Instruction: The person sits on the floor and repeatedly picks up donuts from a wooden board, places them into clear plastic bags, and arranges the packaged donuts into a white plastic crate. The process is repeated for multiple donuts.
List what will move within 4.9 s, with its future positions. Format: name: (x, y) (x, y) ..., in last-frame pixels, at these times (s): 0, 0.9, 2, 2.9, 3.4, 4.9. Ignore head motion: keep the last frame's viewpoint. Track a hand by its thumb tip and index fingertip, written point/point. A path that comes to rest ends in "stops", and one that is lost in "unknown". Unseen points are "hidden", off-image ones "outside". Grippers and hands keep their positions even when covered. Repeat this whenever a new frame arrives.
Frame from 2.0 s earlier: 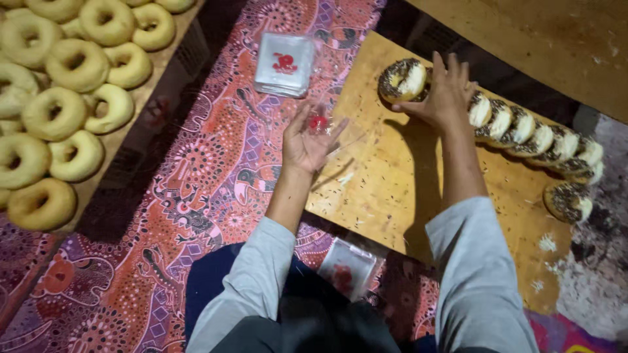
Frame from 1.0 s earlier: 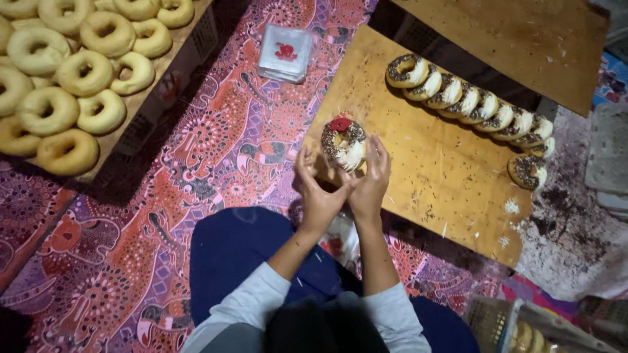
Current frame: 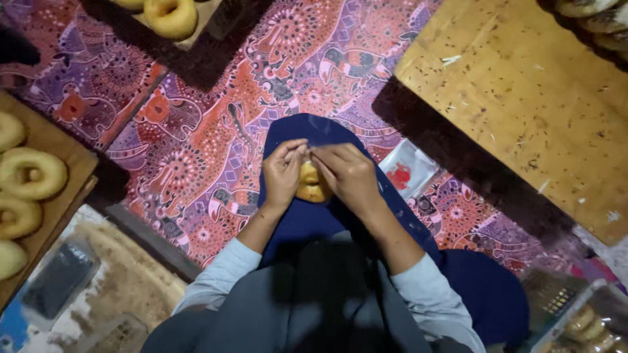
chocolate sprinkle and cheese donut: (312, 180) (333, 168) (381, 158) (474, 193) stops
chocolate sprinkle and cheese donut: (581, 5) (581, 5) (581, 5) (581, 5) (581, 5) (428, 102)
clear plastic bag with red logo: (312, 176) (335, 165) (383, 158) (474, 193) stops
clear plastic bag with red logo: hidden hidden hidden (417, 177) (447, 141) (429, 100)
left hand: (302, 149)/(306, 143) (318, 155)/(323, 152) (348, 166)/(346, 168) (422, 163)/(415, 133) (437, 155)/(435, 120) (433, 127)/(404, 97)
right hand: (317, 167)/(314, 155) (368, 143)/(376, 122) (384, 171)/(386, 174) (427, 157)/(429, 152) (433, 143)/(448, 122) (429, 96)/(456, 65)

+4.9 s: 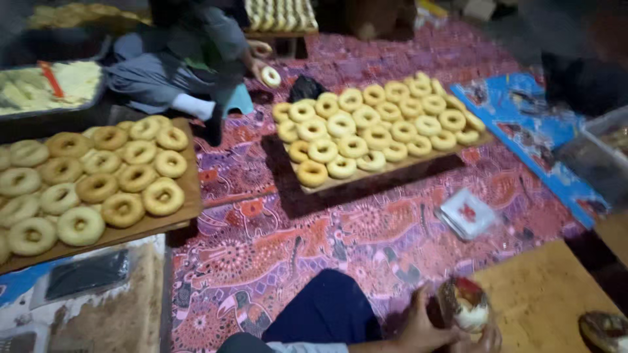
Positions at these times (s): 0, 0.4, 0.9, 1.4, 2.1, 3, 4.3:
chocolate sprinkle and cheese donut: (464, 304) (431, 278) (378, 311) (367, 307) (353, 320) (358, 328) (366, 313)
clear plastic bag with red logo: (464, 300) (431, 273) (371, 311) (361, 307) (350, 318) (354, 328) (362, 313)
left hand: (461, 326)/(442, 285) (425, 322)/(434, 319) (371, 299)/(372, 286) (356, 284)/(366, 294) (352, 285)/(359, 291) (364, 301)/(364, 308) (350, 303)/(342, 309)
right hand: (465, 297)/(496, 285) (430, 295)/(446, 282) (382, 314)/(388, 308) (391, 309)/(386, 302) (367, 320)/(374, 316) (375, 302)/(381, 281) (390, 323)/(392, 337)

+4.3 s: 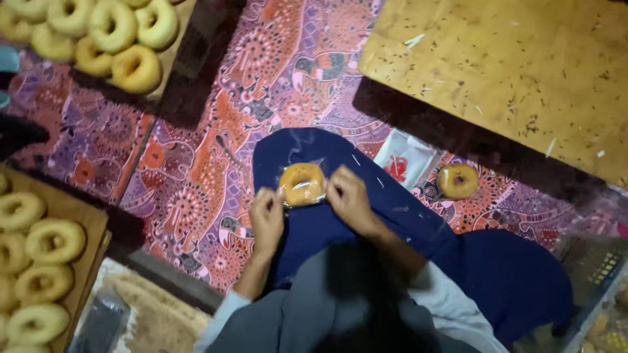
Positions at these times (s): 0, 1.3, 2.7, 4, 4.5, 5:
chocolate sprinkle and cheese donut: (302, 183) (472, 173) stops
chocolate sprinkle and cheese donut: hidden hidden outside (489, 8) (321, 145) (246, 211)
clear plastic bag with red logo: (302, 183) (472, 173) stops
clear plastic bag with red logo: hidden (405, 131) outside (453, 28) (331, 139) (299, 189)
left hand: (282, 189)/(281, 199) (393, 125)/(400, 104) outside (440, 80)/(442, 72) (317, 151)/(320, 143) (292, 172)/(294, 165)
right hand: (324, 175)/(334, 183) (415, 141)/(414, 134) outside (448, 70)/(488, 27) (346, 153)/(347, 137) (296, 170)/(285, 155)

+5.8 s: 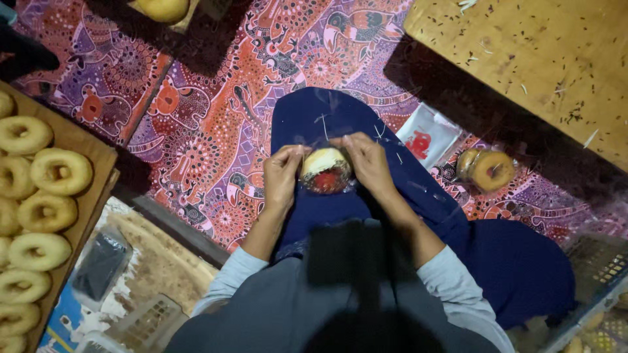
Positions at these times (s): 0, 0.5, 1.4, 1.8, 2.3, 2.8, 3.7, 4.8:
chocolate sprinkle and cheese donut: (326, 171) (321, 144) (477, 164) (457, 164) outside (603, 315) hidden hidden
clear plastic bag with red logo: (326, 169) (321, 145) (477, 164) (459, 163) outside (603, 315) hidden hidden
clear plastic bag with red logo: hidden hidden hidden hidden hidden (435, 122) (495, 185) (572, 157)
left hand: (299, 146)/(307, 146) (296, 157)/(296, 168) (465, 158)/(453, 157) (443, 156)/(453, 151) (508, 207)/(512, 191) (426, 116)/(434, 103) (477, 177)/(490, 178) (533, 202)/(547, 197)
right hand: (346, 136)/(336, 137) (346, 147)/(354, 155) (485, 163)/(495, 163) (485, 157)/(489, 156) outside (586, 312)/outside (561, 245)/(610, 244) (537, 181)/(588, 163)

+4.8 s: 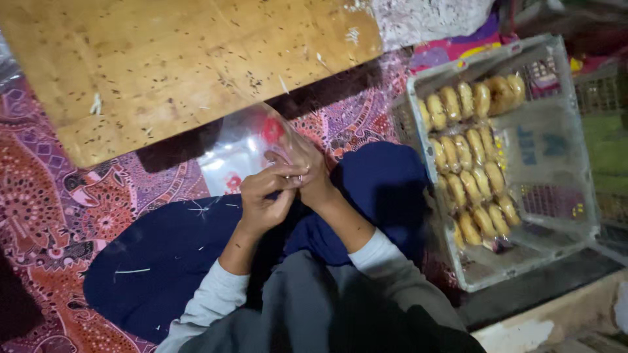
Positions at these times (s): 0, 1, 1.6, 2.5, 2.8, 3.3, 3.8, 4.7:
chocolate sprinkle and cheese donut: hidden hidden outside (85, 143) (86, 259) (84, 347) (82, 309) (134, 263)
clear plastic bag with red logo: (263, 135) (210, 85) (66, 68) (77, 142) (83, 258) (79, 346) (85, 308) (135, 264)
left hand: (288, 184)/(284, 177) (171, 82)/(195, 77) (52, 88)/(67, 63) (155, 151)/(129, 154) (139, 247)/(126, 240) (107, 302)/(103, 292) (98, 315)/(86, 309) (139, 278)/(146, 281)
right hand: (269, 171)/(276, 127) (378, 156)/(375, 136) outside (141, 138)/(119, 99) (138, 226)/(119, 208) (102, 313)/(81, 317) (162, 256)/(142, 239) (186, 228)/(193, 227)

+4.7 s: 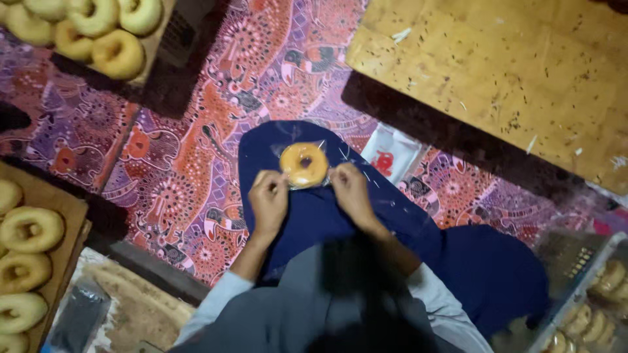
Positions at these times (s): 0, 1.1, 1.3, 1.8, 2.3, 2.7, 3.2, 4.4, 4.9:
chocolate sprinkle and cheese donut: (303, 164) hidden hidden hidden (445, 186) stops
chocolate sprinkle and cheese donut: outside outside outside outside outside (535, 12) (423, 66) (323, 125) (291, 126)
clear plastic bag with red logo: (303, 165) hidden hidden hidden (445, 186) stops
clear plastic bag with red logo: hidden (401, 159) (398, 157) (448, 98) (431, 30) (411, 25) (420, 35) (326, 128) (289, 126)
left hand: (285, 174)/(284, 181) (396, 163)/(397, 149) (398, 148)/(391, 126) (438, 136)/(443, 123) (418, 0)/outside outside/(404, 0) (403, 40)/(431, 18) (333, 147)/(338, 138) (276, 150)/(280, 144)
right hand: (333, 170)/(335, 173) (403, 148)/(414, 143) (404, 143)/(408, 137) (440, 123)/(458, 92) (537, 1)/outside (522, 32)/outside (442, 96)/(493, 60) (363, 143)/(355, 128) (302, 137)/(294, 111)

